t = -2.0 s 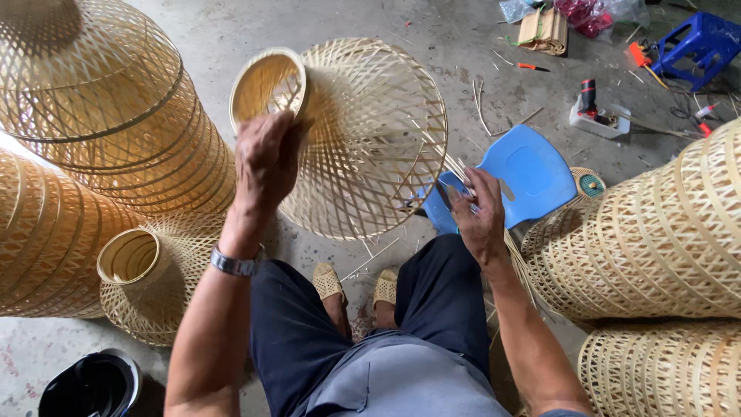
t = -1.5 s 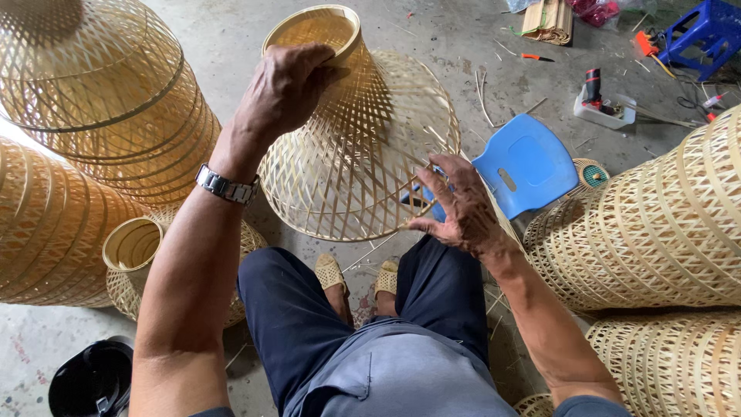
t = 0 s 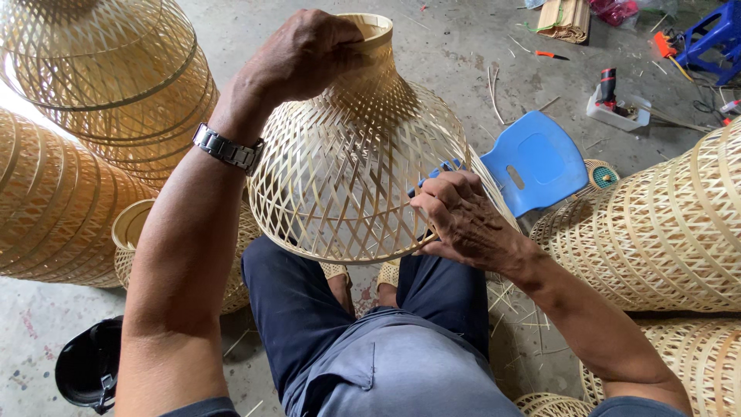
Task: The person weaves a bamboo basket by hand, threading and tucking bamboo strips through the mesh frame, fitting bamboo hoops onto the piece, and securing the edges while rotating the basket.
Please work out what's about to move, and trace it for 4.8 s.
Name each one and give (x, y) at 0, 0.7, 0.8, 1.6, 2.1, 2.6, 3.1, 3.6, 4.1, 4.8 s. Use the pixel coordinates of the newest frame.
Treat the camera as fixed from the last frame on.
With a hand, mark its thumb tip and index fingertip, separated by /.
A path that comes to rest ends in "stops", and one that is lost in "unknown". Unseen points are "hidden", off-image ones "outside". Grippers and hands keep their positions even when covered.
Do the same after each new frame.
woven bamboo basket with narrow neck: (353, 151) (348, 148) (347, 148) (351, 146) (353, 145) (353, 145) (356, 156) (359, 159) (360, 169) (374, 133)
left hand: (366, 56)/(362, 43) (362, 53)/(352, 50) (364, 55)/(352, 55) (373, 57)/(356, 57) (387, 65)/(363, 71) (388, 73)/(365, 82) (398, 88)/(379, 85) (401, 90)/(378, 94) (400, 110)/(383, 111) (361, 178)/(346, 168)
right hand: (427, 253)/(413, 200) (415, 255)/(419, 205) (413, 223)/(418, 196) (409, 210)/(406, 196) (407, 207)/(406, 190) (388, 195)/(396, 182) (381, 188)/(389, 173) (383, 183)/(387, 170) (419, 165)/(420, 131) (426, 187)/(444, 174)

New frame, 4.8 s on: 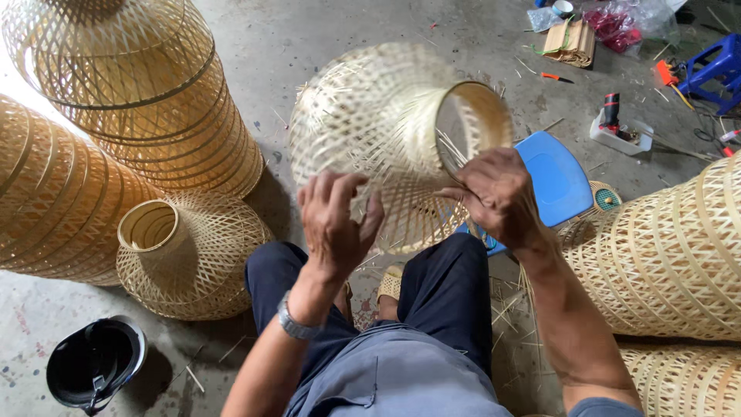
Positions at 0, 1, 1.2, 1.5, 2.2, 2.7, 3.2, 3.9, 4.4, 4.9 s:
woven bamboo basket with narrow neck: (391, 145) (398, 130) (398, 126) (398, 122) (398, 123) (405, 129) (413, 145) (405, 151) (411, 158) (367, 156)
left hand: (377, 188)/(364, 178) (391, 198)/(382, 178) (391, 198)/(382, 175) (391, 200)/(389, 173) (393, 207)/(389, 176) (360, 211)/(351, 194) (337, 212)/(315, 195) (317, 202)/(300, 179) (312, 195)/(315, 172) (304, 186)/(293, 161)
right hand: (439, 200)/(458, 189) (443, 224)/(455, 218) (442, 222)/(455, 215) (448, 223)/(453, 218) (448, 227)/(451, 219) (449, 228)/(470, 228) (463, 223)/(481, 224) (472, 224)/(487, 220) (479, 224)/(486, 209) (436, 234)/(436, 218)

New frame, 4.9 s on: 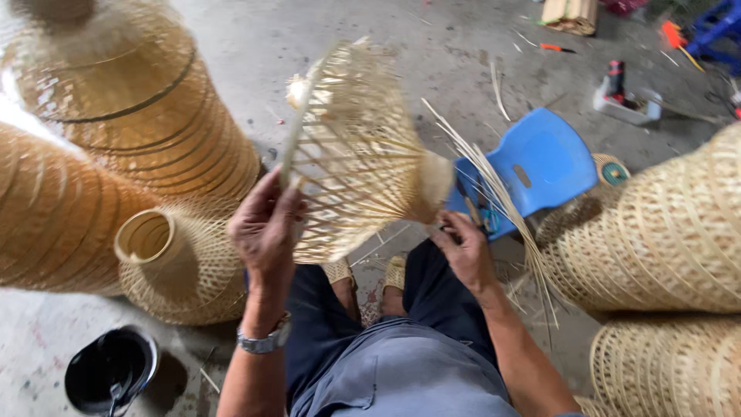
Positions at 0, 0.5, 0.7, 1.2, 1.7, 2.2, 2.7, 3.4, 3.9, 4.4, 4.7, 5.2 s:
woven bamboo basket with narrow neck: (357, 156) (224, 171) (231, 183) (280, 225) (291, 252) (296, 257) (301, 259) (378, 214) (371, 202) (357, 177) (354, 173) (355, 196)
thin bamboo strip: hidden hidden hidden hidden hidden (457, 183) (439, 179) (416, 230) (441, 239) (467, 249) (477, 266) (515, 276)
left hand: (293, 191)/(281, 165) (177, 221)/(158, 208) (182, 235)/(165, 220) (226, 287)/(208, 272) (239, 326)/(221, 309) (245, 321)/(228, 304) (255, 310)/(237, 288) (341, 211)/(343, 202) (341, 201)/(347, 193) (262, 151)/(267, 138) (258, 137)/(263, 118) (275, 122)/(288, 113)
right hand: (436, 232)/(436, 215) (446, 235)/(450, 225) (449, 229)/(453, 223) (442, 195)/(444, 194) (475, 198)/(472, 191) (458, 180)/(457, 178) (447, 181)/(441, 181) (434, 242)/(426, 238) (390, 216)/(389, 222) (477, 256)/(472, 262) (473, 267)/(464, 261) (454, 297)/(453, 291)

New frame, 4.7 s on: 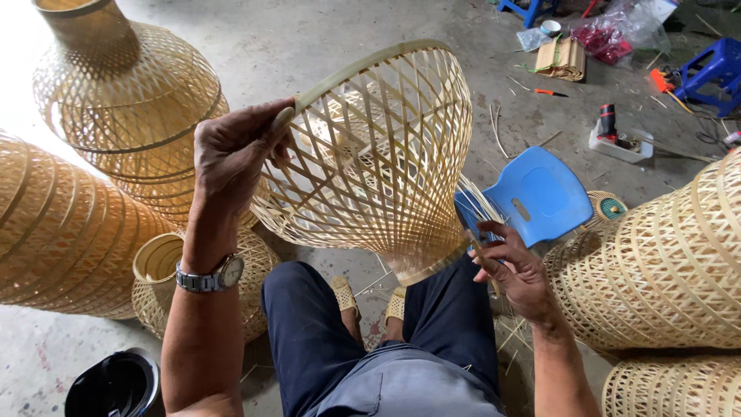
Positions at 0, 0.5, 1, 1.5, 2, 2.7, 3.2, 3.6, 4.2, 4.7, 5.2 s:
woven bamboo basket with narrow neck: (373, 162) (372, 186) (396, 231) (399, 239) (403, 240) (400, 244) (398, 242) (398, 243) (399, 242) (400, 248) (394, 248)
thin bamboo strip: (486, 264) (524, 276) (557, 331) (573, 338) (493, 283) (472, 280) (461, 278) (458, 278) (461, 275) (459, 271) (497, 359)
left hand: (284, 121)/(290, 104) (301, 108)/(313, 101) (346, 125)/(354, 131) (356, 133)/(362, 138) (377, 155)/(361, 132) (383, 193)/(360, 129) (385, 196)/(360, 131) (378, 180)/(361, 131) (367, 161)/(360, 132) (356, 159)/(352, 132) (336, 150)/(345, 141)
right hand: (482, 265)/(474, 258) (461, 293)/(460, 287) (476, 344)/(464, 323) (510, 352)/(484, 342) (508, 303)/(496, 282) (484, 304)/(472, 276) (470, 294)/(453, 264) (468, 295)/(450, 264) (470, 295)/(454, 265) (471, 294)/(455, 265) (474, 409)/(468, 328)

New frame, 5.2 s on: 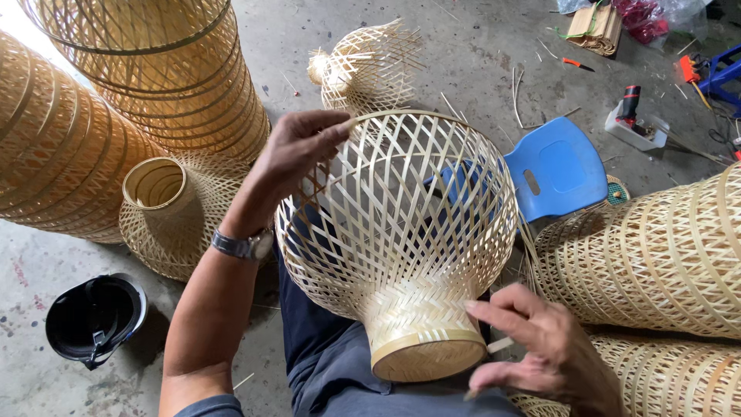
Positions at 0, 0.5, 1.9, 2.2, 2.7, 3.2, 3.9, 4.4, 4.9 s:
woven bamboo basket with narrow neck: (397, 234) (421, 147) (403, 229) stops
thin bamboo strip: (502, 344) (520, 291) (469, 368) (476, 361) (487, 265) (519, 277) (516, 279) (561, 300) (557, 306)
left hand: (344, 131)/(351, 123) (334, 123)/(330, 92) (356, 135)/(353, 117) (381, 175)/(356, 112) (394, 203)/(367, 120) (389, 222)/(371, 126) (398, 226)/(376, 130) (400, 223)/(374, 127) (399, 224)/(371, 127)
right hand: (478, 392)/(474, 313) (511, 256)/(508, 245) (450, 330)/(445, 307) (468, 325)/(453, 296) (491, 274)/(480, 249) (484, 279)/(451, 247) (480, 281)/(439, 243) (459, 267)/(436, 246) (440, 270)/(424, 245)

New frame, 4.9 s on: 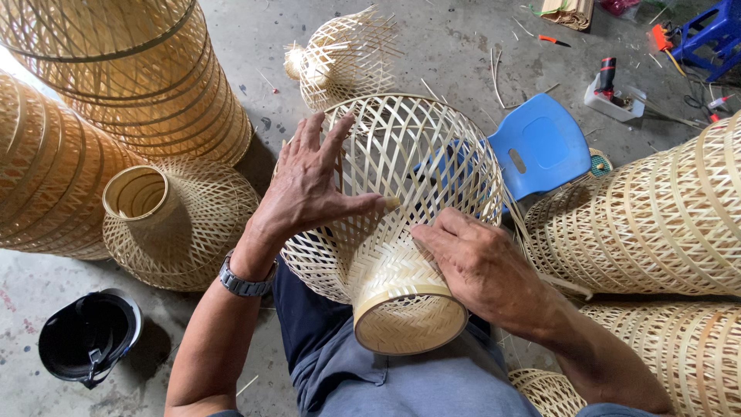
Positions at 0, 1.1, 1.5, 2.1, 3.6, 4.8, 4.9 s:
thin bamboo strip: (544, 278) (509, 273) (505, 273) (489, 270) (481, 292) (430, 261) (428, 259)
left hand: (384, 212)/(348, 116) (381, 209)/(348, 117) (383, 212)/(349, 114) (373, 182)/(350, 120) (372, 177)/(353, 120) (383, 238)/(376, 140) (383, 240)/(371, 142)
right hand: (428, 254)/(410, 230) (436, 251)/(429, 236) (432, 249)/(424, 237) (427, 254)/(416, 229) (428, 228)/(432, 220) (430, 265)/(426, 249) (430, 264)/(425, 248)

